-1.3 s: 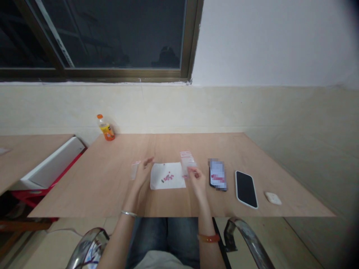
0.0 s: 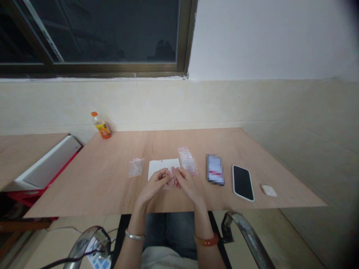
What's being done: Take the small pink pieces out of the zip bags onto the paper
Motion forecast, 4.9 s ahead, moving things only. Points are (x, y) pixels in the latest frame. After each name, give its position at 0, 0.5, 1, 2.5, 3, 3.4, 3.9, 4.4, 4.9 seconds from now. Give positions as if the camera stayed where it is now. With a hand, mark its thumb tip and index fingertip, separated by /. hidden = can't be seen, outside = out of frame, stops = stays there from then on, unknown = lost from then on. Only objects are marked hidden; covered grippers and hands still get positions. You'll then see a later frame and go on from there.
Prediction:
small clear zip bag: (171, 181) (169, 183) (166, 182) (164, 175) (165, 174) (170, 174) (177, 167) (166, 171) (193, 166)
bunch of small pink pieces: (174, 184) (171, 190) (166, 189) hidden hidden (170, 183) hidden hidden hidden
left hand: (173, 174)/(171, 181) (171, 176)/(169, 184) (167, 170)/(166, 179) (163, 170)/(162, 177) (163, 175)/(167, 169) (162, 177)/(171, 168) (153, 166)/(156, 162) (160, 170)/(164, 169) (153, 157)/(152, 166)
right hand: (173, 168)/(175, 178) (168, 171)/(167, 180) (167, 171)/(166, 180) (167, 171)/(167, 178) (167, 172)/(168, 178) (168, 165)/(163, 168) (169, 166)/(180, 157) (156, 174)/(174, 157) (185, 163)/(196, 159)

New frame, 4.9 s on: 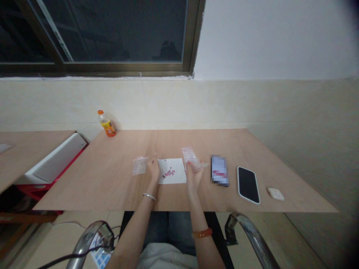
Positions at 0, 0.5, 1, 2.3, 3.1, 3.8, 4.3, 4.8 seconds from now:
small clear zip bag: (197, 166) (200, 169) (204, 166) (140, 169) (139, 167) (140, 170) stops
left hand: (156, 156)/(156, 165) (163, 159)/(163, 166) (160, 158)/(167, 166) (136, 167)/(137, 160) (144, 171)/(146, 163) (138, 168)/(146, 161) (186, 216)/(194, 214) (196, 240)/(202, 238)
right hand: (189, 163)/(200, 159) (192, 166)/(204, 163) (197, 168)/(197, 162) (140, 180)/(141, 173) (152, 194)/(144, 189) (257, 189)/(252, 182) (259, 181)/(254, 174) (259, 179)/(255, 173)

